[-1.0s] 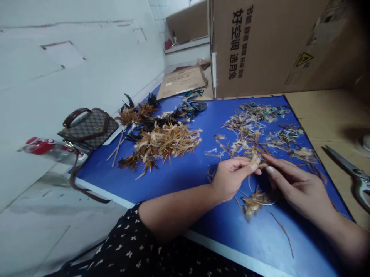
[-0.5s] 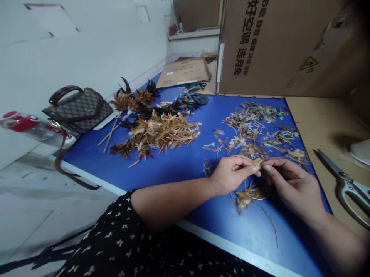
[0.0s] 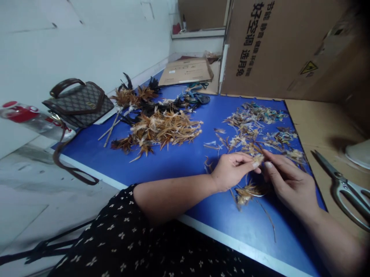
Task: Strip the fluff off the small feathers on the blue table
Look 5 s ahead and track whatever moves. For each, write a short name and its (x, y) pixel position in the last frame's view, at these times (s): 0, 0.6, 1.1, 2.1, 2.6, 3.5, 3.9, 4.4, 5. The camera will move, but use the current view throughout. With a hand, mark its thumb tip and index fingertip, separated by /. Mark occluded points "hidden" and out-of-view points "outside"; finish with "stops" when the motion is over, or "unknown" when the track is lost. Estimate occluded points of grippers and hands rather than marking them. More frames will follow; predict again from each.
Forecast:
small brown feather: (261, 158) (261, 158) (261, 160) (264, 165) (259, 167) (249, 159) (251, 156) (261, 160) (262, 162)
left hand: (263, 164)/(261, 169) (264, 165)/(261, 170) (263, 165)/(261, 170) (252, 149)/(250, 151) (270, 172)/(262, 174) (257, 152)/(257, 153) (250, 145)/(249, 149) (265, 163)/(262, 162) (264, 164)/(260, 163)
right hand: (266, 165)/(262, 150) (266, 167)/(263, 149) (267, 168)/(263, 151) (276, 161)/(273, 163) (263, 167)/(262, 169) (252, 173)/(251, 173) (256, 174)/(260, 183) (255, 173)/(259, 180) (265, 169)/(265, 170)

